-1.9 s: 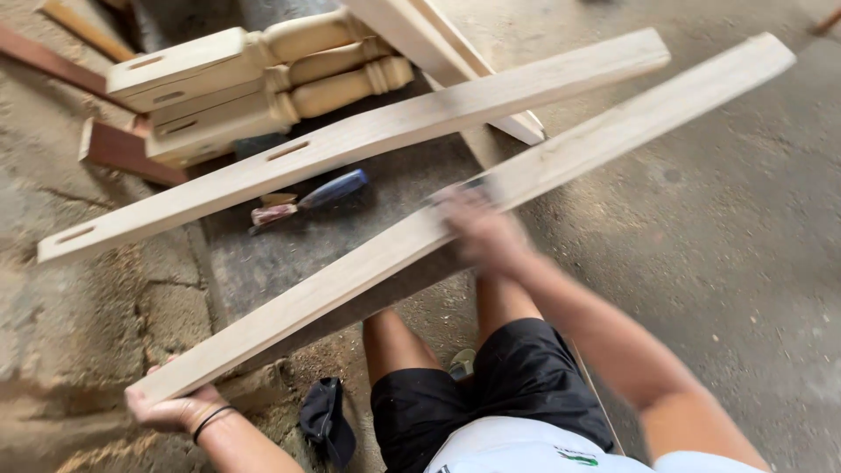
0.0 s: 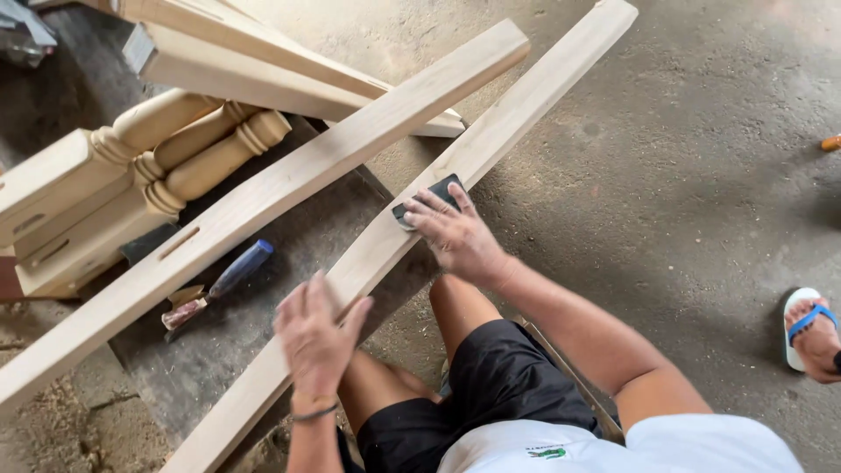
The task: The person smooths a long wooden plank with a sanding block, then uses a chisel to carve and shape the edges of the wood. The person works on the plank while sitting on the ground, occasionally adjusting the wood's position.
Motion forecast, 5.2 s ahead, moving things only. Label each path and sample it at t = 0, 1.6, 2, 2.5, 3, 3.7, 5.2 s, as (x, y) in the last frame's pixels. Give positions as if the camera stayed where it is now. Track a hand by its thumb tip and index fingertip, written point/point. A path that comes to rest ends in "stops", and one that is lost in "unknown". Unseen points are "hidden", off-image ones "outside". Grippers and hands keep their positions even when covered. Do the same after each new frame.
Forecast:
long pale wooden plank: (384, 244) (354, 280) (377, 264) (369, 268) (348, 296) (312, 327) (292, 330)
dark sanding block: (428, 201) hidden (577, 190) (578, 181) (523, 170) (309, 227) (322, 225)
left hand: (361, 306)/(313, 278) (373, 310)/(327, 278) (485, 192)/(447, 167) (442, 231)/(406, 203) (410, 276)/(371, 237) (338, 344)/(286, 318) (287, 378)/(240, 345)
right hand: (435, 222)/(410, 211) (625, 107)/(620, 83) (594, 179)/(584, 183) (607, 168)/(596, 164) (541, 164)/(532, 159) (301, 270)/(284, 247) (503, 198)/(489, 184)

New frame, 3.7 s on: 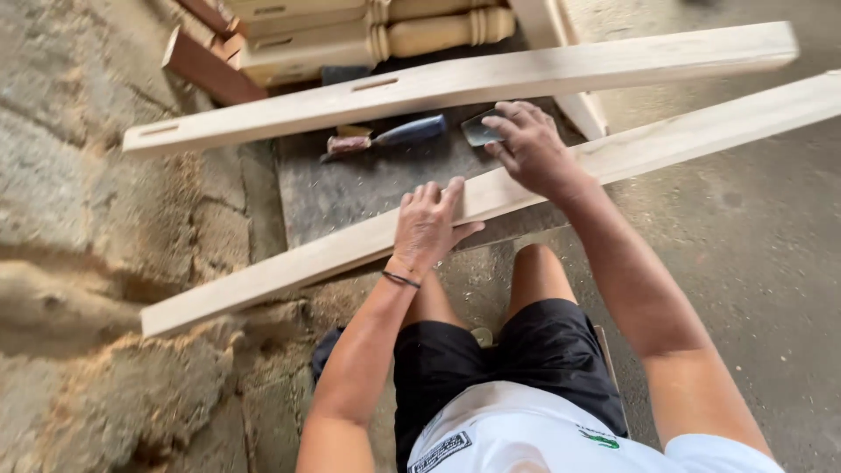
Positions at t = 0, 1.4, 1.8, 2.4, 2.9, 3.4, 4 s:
long pale wooden plank: (467, 202) (439, 200) (450, 206) (452, 201) (459, 202) (508, 204) (492, 207)
blue-handled chisel: (384, 139) (384, 139) (384, 139) (387, 148) (591, 149) outside outside
left hand: (485, 226)/(460, 180) (417, 236)/(402, 186) (419, 239)/(400, 191) (457, 236)/(449, 202) (597, 222)/(575, 179) (779, 219)/(768, 173) (702, 222)/(712, 168)
right hand: (492, 147)/(488, 121) (679, 187)/(668, 170) (655, 205)/(636, 236) (405, 159)/(404, 139) (627, 167)/(605, 173) outside outside

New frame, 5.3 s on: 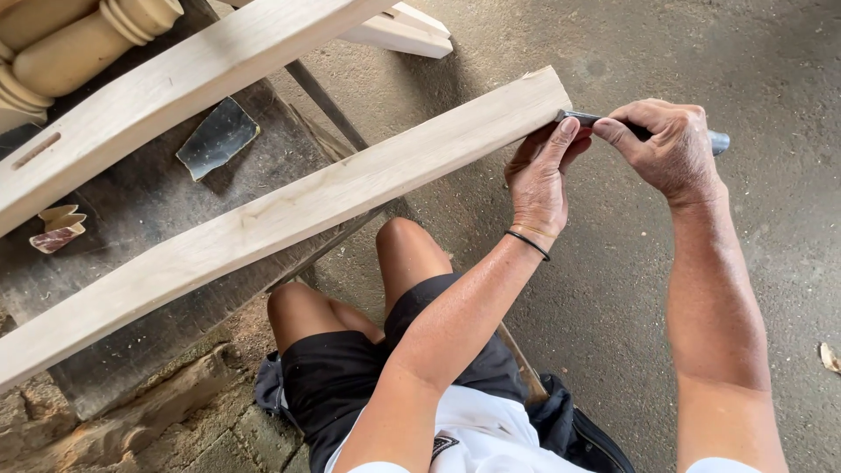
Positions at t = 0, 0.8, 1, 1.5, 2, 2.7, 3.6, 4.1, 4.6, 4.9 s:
blue-handled chisel: (640, 129) (650, 122) (636, 123) (635, 123) (644, 127) (607, 137) (528, 163) (477, 175) (507, 168) (482, 175)
left hand: (571, 124)/(565, 117) (571, 125)/(564, 119) (556, 130)/(549, 123) (549, 133)/(542, 124) (560, 124)/(555, 124) (522, 141)/(517, 139) (450, 170)/(446, 173) (406, 184)/(404, 186) (436, 168)/(433, 160) (406, 182)/(407, 175)
right hand: (598, 123)/(605, 128) (600, 120)/(608, 123) (585, 124)/(596, 124) (580, 126)/(591, 127) (590, 125)/(599, 125) (551, 138)/(567, 142) (480, 168)/(496, 167) (431, 180)/(449, 180) (465, 163)/(481, 167) (437, 174)/(453, 168)

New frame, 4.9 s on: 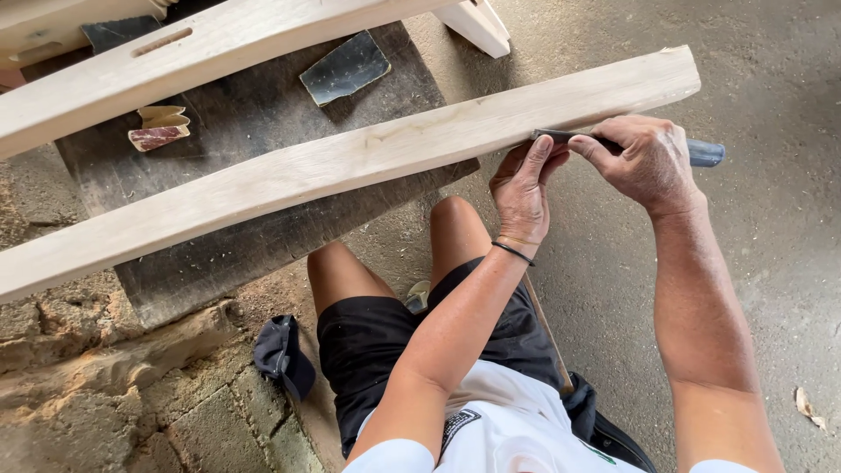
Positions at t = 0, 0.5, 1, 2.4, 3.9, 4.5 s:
blue-handled chisel: (627, 145) (589, 150) (544, 161) (543, 195) (524, 165) (530, 163)
left hand: (545, 142)/(543, 136) (507, 148)/(505, 151) (466, 161)/(472, 162) (475, 202)/(475, 177) (452, 163)/(465, 166) (464, 160)/(476, 162)
right hand: (574, 140)/(586, 138) (536, 146)/(550, 148) (494, 162)/(510, 162) (521, 195)/(533, 204) (526, 173)/(543, 170) (535, 170)/(552, 169)

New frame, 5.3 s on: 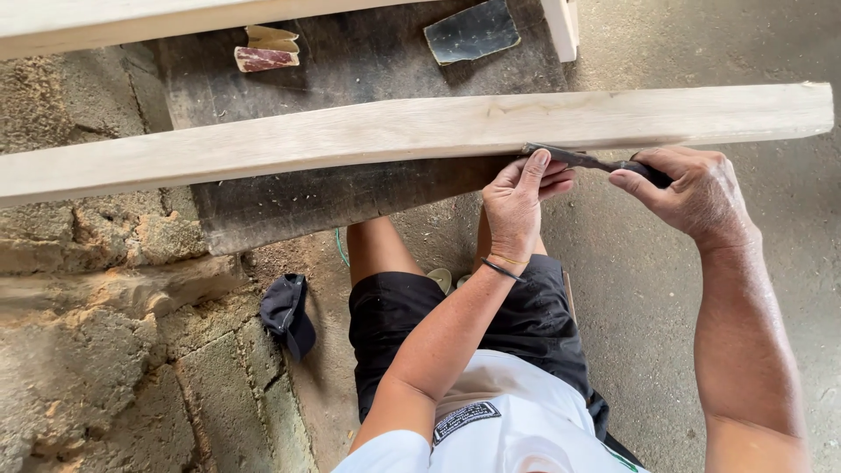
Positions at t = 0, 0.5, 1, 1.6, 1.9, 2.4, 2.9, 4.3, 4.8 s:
blue-handled chisel: (612, 167) (574, 169) (584, 169) (555, 166) (560, 168) (566, 168) (543, 166) (561, 172) (539, 168)
left hand: (541, 155)/(552, 162) (504, 157)/(515, 164) (514, 154)/(526, 163) (484, 155)/(494, 166) (490, 154)/(501, 167) (499, 154)/(511, 165) (470, 154)/(482, 168) (494, 154)/(506, 164) (469, 157)/(480, 165)
right hand: (616, 175)/(634, 172) (576, 181)/(589, 169) (589, 179)/(599, 173) (558, 175)/(574, 176) (564, 177)/(577, 175) (575, 179)/(585, 177) (545, 177)/(562, 180) (568, 182)/(585, 180) (543, 177)/(563, 178)

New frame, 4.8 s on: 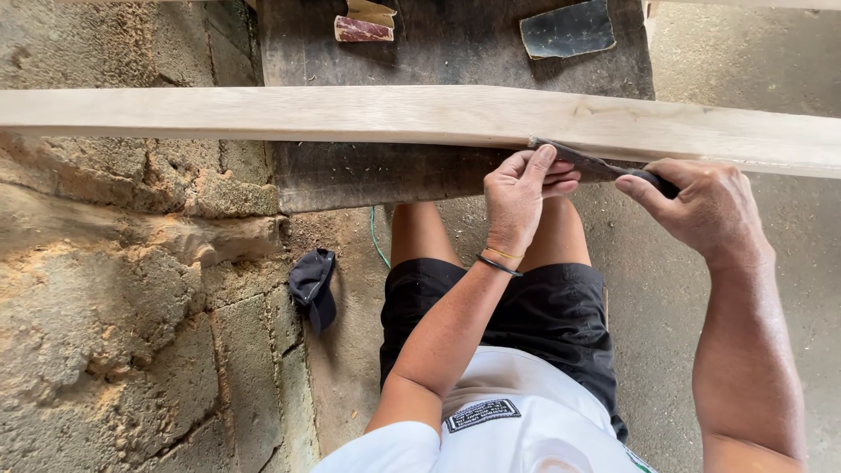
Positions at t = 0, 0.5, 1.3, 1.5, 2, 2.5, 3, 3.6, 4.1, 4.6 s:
blue-handled chisel: (620, 171) (552, 161) (531, 159) (540, 161) (522, 160) (511, 178) (512, 173) (492, 168) (447, 173) (656, 230)
left hand: (548, 150)/(557, 161) (483, 144)/(493, 153) (460, 142)/(472, 153) (472, 144)/(484, 154) (455, 141)/(466, 151) (442, 151)/(452, 158) (439, 144)/(451, 156) (416, 139)/(428, 147) (372, 154)/(383, 161) (537, 193)/(473, 140)
right hand: (623, 180)/(641, 185) (558, 170)/(580, 181) (531, 170)/(561, 182) (541, 174)/(557, 170) (525, 170)/(544, 177) (528, 203)/(516, 168) (526, 194)/(511, 163) (504, 189)/(487, 156) (465, 193)/(443, 171) (664, 262)/(675, 230)

